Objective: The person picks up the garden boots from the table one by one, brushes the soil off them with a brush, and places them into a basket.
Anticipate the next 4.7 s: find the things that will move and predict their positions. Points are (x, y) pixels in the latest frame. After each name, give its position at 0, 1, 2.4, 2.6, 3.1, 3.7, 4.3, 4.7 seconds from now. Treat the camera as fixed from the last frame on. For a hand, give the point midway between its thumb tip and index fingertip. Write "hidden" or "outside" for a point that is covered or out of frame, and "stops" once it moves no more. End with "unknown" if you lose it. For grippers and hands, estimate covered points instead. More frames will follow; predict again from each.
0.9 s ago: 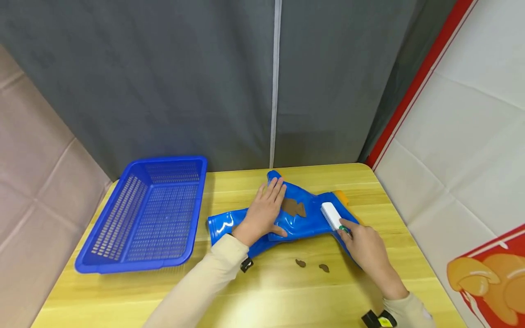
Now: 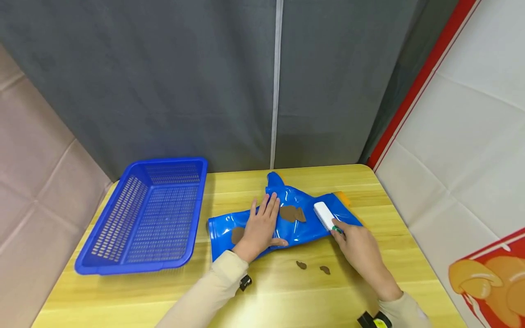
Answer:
white scrub brush with green handle: (329, 221) (312, 231) (312, 234) (313, 236) (315, 239) (320, 225) (323, 246) (319, 228)
right hand: (333, 228) (316, 240) (318, 243) (319, 246) (322, 251) (326, 234) (328, 255) (326, 235)

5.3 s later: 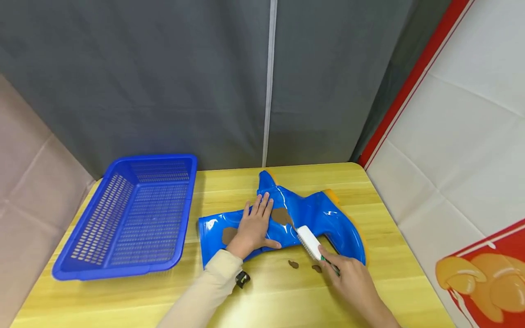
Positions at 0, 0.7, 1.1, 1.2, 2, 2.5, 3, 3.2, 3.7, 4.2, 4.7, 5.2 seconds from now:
white scrub brush with green handle: (314, 249) (308, 238) (311, 254) (312, 254) (307, 247) (315, 253) (320, 234) (307, 224) (304, 232) (307, 239) (310, 245) (305, 221)
right hand: (320, 258) (314, 246) (317, 263) (318, 261) (313, 258) (322, 264) (325, 244) (311, 233) (309, 240) (311, 247) (316, 254) (310, 234)

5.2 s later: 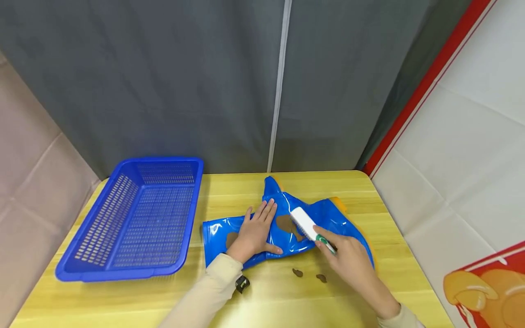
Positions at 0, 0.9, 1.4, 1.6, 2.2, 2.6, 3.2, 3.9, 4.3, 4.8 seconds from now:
white scrub brush with green handle: (310, 230) (306, 232) (311, 245) (314, 246) (305, 240) (318, 251) (300, 239) (312, 241) (298, 239) (323, 247)
right hand: (315, 242) (314, 241) (318, 254) (323, 253) (311, 249) (325, 259) (307, 247) (316, 249) (304, 246) (329, 255)

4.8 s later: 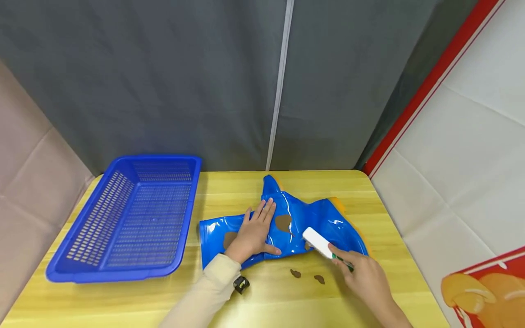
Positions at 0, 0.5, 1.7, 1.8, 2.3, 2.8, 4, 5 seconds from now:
white scrub brush with green handle: (324, 248) (297, 239) (321, 252) (321, 254) (323, 260) (325, 270) (300, 227) (307, 225)
right hand: (330, 256) (306, 247) (328, 259) (329, 262) (331, 268) (335, 280) (307, 234) (313, 234)

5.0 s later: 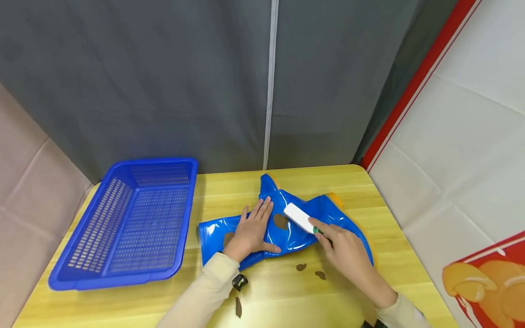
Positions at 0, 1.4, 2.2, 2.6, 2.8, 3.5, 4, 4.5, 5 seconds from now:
white scrub brush with green handle: (305, 222) (298, 225) (295, 230) (294, 225) (295, 222) (301, 228) (315, 231) (297, 225) (298, 228)
right hand: (312, 230) (307, 234) (302, 237) (302, 230) (304, 227) (312, 233) (325, 239) (308, 231) (306, 233)

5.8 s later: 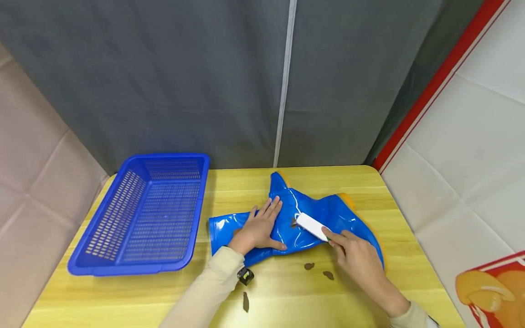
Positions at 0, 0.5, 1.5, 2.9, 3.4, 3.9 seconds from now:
white scrub brush with green handle: (317, 231) (323, 233) (326, 226) (312, 225) (311, 240) (310, 247)
right hand: (328, 239) (334, 241) (335, 233) (319, 233) (318, 249) (319, 254)

